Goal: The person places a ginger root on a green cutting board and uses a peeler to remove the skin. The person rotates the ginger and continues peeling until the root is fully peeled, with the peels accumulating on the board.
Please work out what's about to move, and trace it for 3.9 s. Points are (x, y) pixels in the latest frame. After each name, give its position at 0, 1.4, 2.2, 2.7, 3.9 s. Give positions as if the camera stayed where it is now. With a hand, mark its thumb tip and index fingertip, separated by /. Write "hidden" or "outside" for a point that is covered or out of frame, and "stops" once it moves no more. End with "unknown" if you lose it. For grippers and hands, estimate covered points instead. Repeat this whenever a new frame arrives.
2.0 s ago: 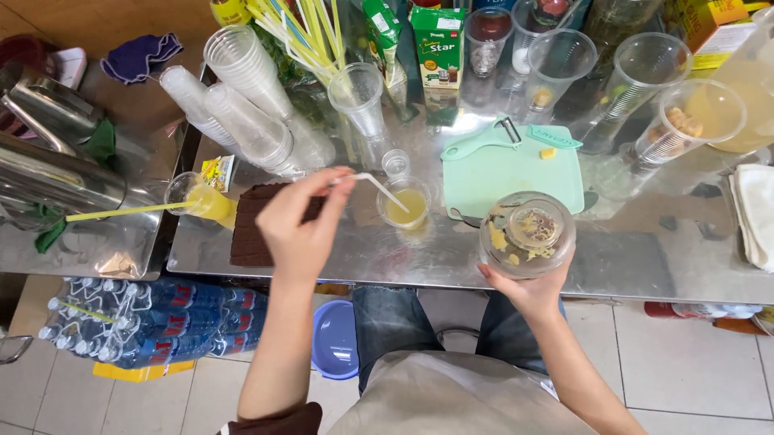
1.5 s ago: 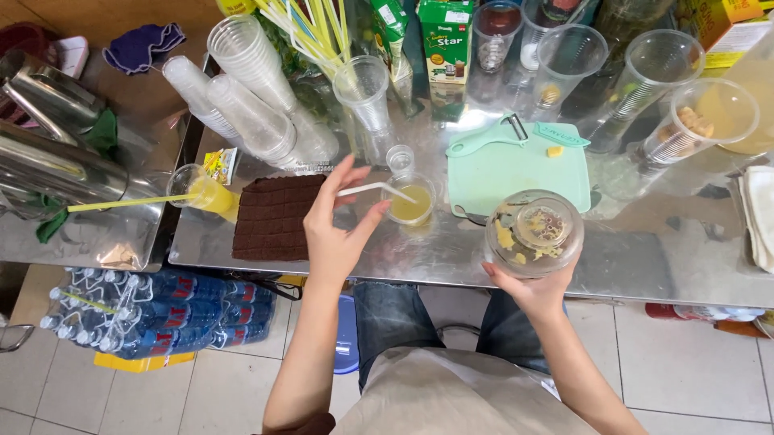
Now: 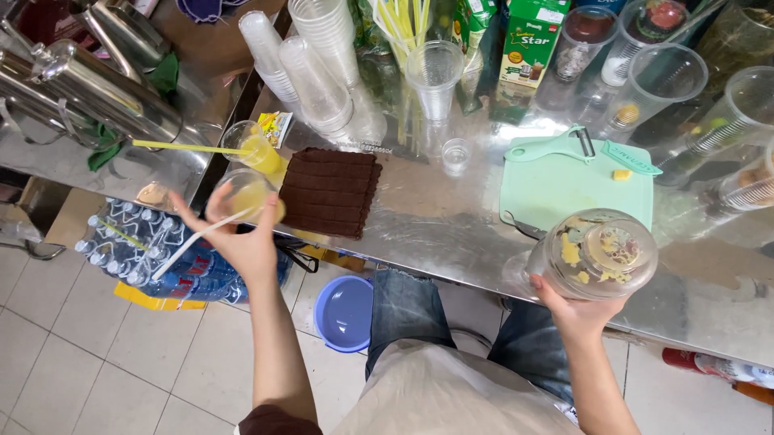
white bendy straw: (197, 236) (201, 201) stops
plastic cup of yellow juice: (247, 199) (231, 184) stops
clear plastic shaker: (587, 257) (477, 188) (472, 183) (418, 168) (399, 115)
left hand: (271, 195)/(170, 195) (442, 215)/(377, 167) (493, 227)/(429, 121) (371, 155)/(419, 123) (442, 116)/(358, 80)
right hand: (539, 276)/(632, 246) (445, 220)/(521, 164) (535, 259)/(575, 238) (525, 259)/(547, 244) (519, 256)/(528, 247)

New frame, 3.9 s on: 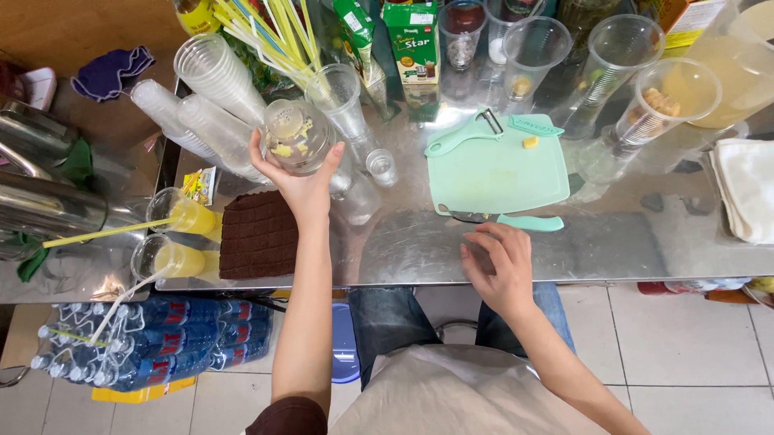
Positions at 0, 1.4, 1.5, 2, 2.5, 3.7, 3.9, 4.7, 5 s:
ginger root: (658, 103) hidden hidden hidden hidden (493, 172) stops
knife with mint green handle: (508, 221) (508, 221) (508, 221) (508, 221) (508, 221) (508, 221) (508, 221) (554, 178) (550, 160)
left hand: (346, 138)/(256, 127) (375, 236)/(375, 234) (376, 237)/(375, 235) (377, 238)/(377, 235) (376, 237)/(377, 235) (377, 238)/(375, 237) (373, 237)/(374, 237) (415, 228)/(415, 213) (462, 230)/(461, 204)
right hand: (463, 247)/(467, 237) (644, 93)/(686, 95) (655, 90)/(688, 101) (662, 103)/(655, 107) (660, 107)/(665, 108) (498, 173)/(516, 157) (515, 222)/(519, 200) (587, 198)/(579, 186) (577, 178)/(573, 164)

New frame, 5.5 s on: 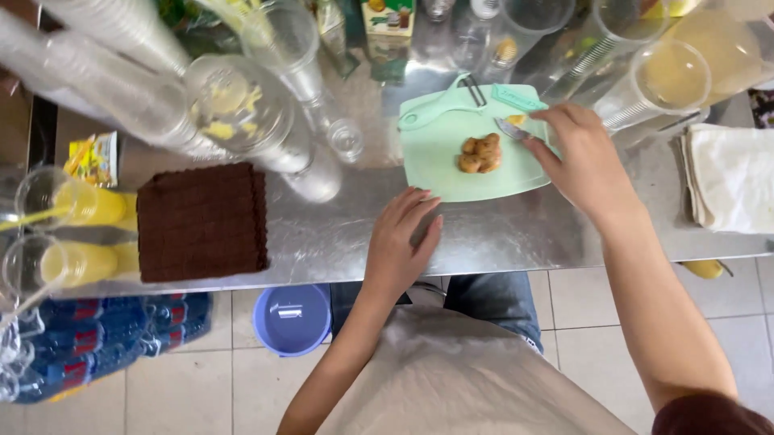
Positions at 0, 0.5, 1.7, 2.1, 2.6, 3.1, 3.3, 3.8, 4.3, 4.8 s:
ginger root: (479, 153) (479, 153) (476, 151) (469, 146) (469, 154) (455, 193) (447, 191) stops
knife with mint green handle: (518, 133) hidden (555, 190) stops
mint green peeler: (444, 104) (440, 115) (579, 182) (557, 185) (517, 190) (519, 214) (498, 214) (483, 207) (487, 214) (480, 207)
mint green cutting board: (476, 144) (476, 144) (476, 144) (476, 144) (476, 144) (473, 179) stops
left hand: (437, 221)/(438, 202) (439, 218)/(442, 206) (478, 142)/(463, 155) (483, 172)/(470, 126) (465, 172)/(469, 132) (451, 211)/(450, 176) (454, 213)/(442, 173) (458, 216)/(434, 178) stops
right hand: (527, 141)/(532, 117) (461, 116)/(432, 105) (597, 194)/(613, 201) (581, 192)/(601, 182) (524, 204)/(529, 185) (521, 229)/(533, 196) (501, 229)/(506, 202) (482, 216)/(487, 197) (488, 221)/(489, 209) (480, 215)/(484, 204)

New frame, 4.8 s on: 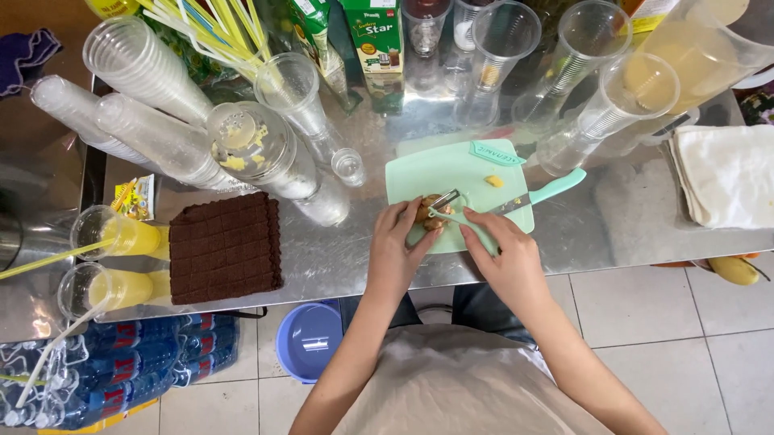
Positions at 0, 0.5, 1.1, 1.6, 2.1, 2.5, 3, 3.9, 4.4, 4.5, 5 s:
right hand: (461, 229)/(465, 217) (464, 234)/(465, 223) (462, 231)/(463, 221) (459, 220)/(461, 210) (459, 227)/(461, 218) (457, 226)/(458, 216) (456, 230)/(457, 219) (454, 230)/(455, 220) (462, 241)/(463, 231) (467, 244)/(467, 234) (464, 229)/(464, 219)

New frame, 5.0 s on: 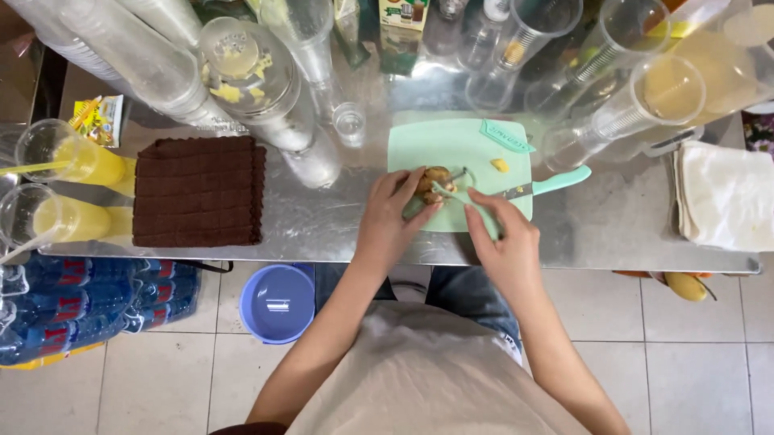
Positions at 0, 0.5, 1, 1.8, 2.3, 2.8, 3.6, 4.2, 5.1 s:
mint green peeler: (468, 199) (468, 200) (475, 209) (483, 206) (486, 202) (478, 202) (480, 206) (478, 202) (484, 204)
right hand: (467, 209)/(468, 198) (466, 213)/(467, 203) (476, 222)/(474, 209) (483, 213)/(480, 202) stops

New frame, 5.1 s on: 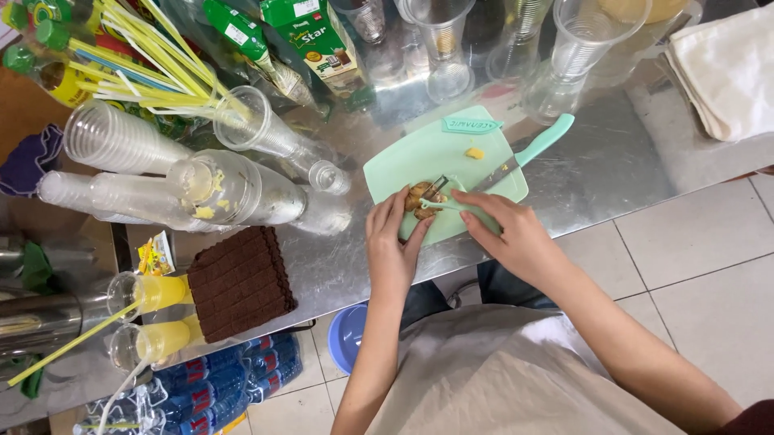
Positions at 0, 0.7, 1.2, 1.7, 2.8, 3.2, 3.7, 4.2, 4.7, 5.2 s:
right hand: (465, 215)/(451, 198) (466, 210)/(457, 197) (476, 216)/(460, 200) (472, 215)/(461, 201) (471, 218)/(463, 204) (472, 220)/(464, 205) (465, 214)/(456, 199) (469, 219)/(459, 207) (467, 225)/(462, 210) (465, 228)/(460, 215)

